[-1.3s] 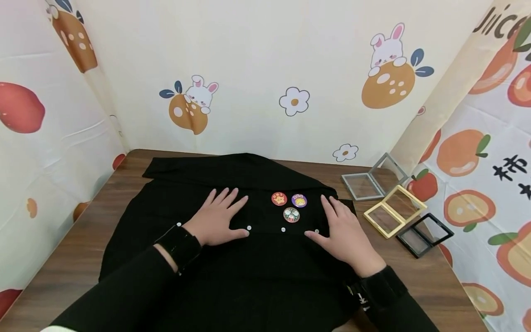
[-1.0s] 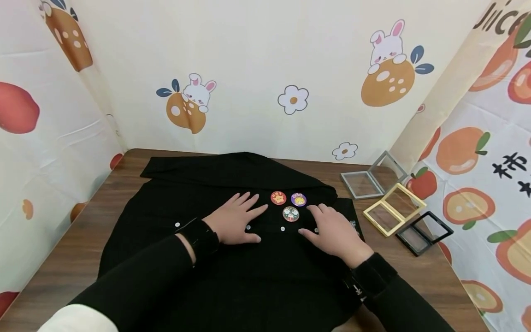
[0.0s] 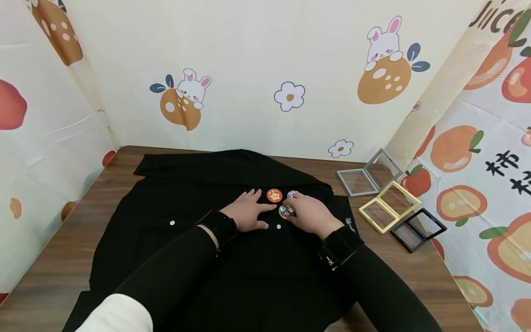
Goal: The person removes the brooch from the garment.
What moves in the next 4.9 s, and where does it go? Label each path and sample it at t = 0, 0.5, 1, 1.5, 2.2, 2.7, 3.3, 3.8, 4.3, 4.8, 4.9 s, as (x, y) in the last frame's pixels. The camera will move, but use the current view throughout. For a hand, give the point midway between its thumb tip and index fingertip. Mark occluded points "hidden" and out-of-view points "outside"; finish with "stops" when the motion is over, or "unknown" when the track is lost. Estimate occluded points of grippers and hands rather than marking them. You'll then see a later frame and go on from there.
round gray and white cartoon badge: (286, 211) (286, 211) (285, 208) (287, 205) (285, 198) stops
left hand: (273, 217) (273, 217) (273, 217) (272, 217) (273, 205) (277, 207) (276, 209) unknown
right hand: (285, 214) (287, 215) (289, 212) (289, 209) (288, 199) (289, 197) (283, 207) (280, 213) stops

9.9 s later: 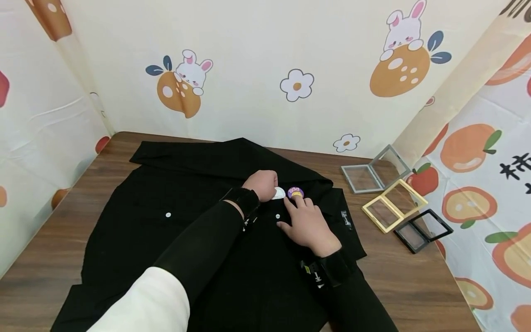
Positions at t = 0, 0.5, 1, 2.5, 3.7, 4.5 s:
round gray and white cartoon badge: (279, 193) (276, 192) (283, 183) (278, 192) stops
left hand: (275, 189) (275, 187) (278, 181) (271, 198) stops
right hand: (281, 212) (282, 213) (283, 199) (279, 197) stops

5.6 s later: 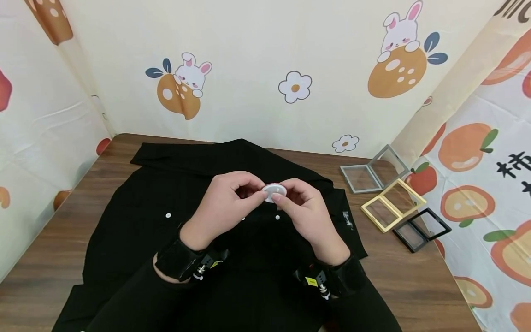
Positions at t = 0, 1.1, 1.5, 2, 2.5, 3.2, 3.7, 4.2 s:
round gray and white cartoon badge: (274, 192) (282, 214) (284, 218) (283, 217) (324, 194) (362, 160) (361, 165) (355, 172)
left hand: (267, 195) (276, 212) (277, 214) (263, 208) (230, 197) (216, 199) (216, 202) (214, 204)
right hand: (274, 194) (276, 212) (279, 216) (283, 221) (321, 196) (362, 160) (366, 168) (362, 179)

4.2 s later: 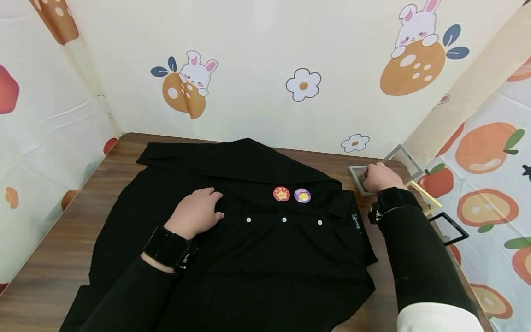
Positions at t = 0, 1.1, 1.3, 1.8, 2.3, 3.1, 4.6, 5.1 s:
right hand: (372, 180) (369, 181) (370, 181) (370, 173) (341, 168) (287, 191) (280, 195) (280, 196)

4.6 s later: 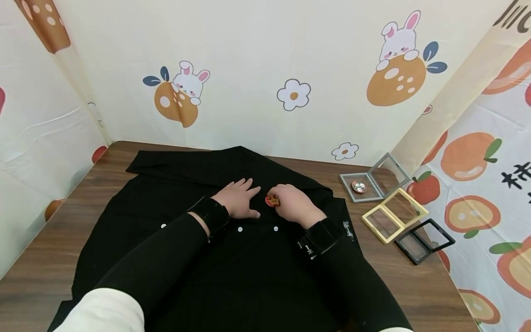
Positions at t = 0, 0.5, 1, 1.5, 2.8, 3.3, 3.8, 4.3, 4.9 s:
round red badge with yellow star: (272, 200) (273, 199) (271, 197) (270, 193) stops
right hand: (272, 202) (272, 203) (271, 200) (271, 195) (273, 186) (271, 191) (274, 193) (274, 194) (272, 198)

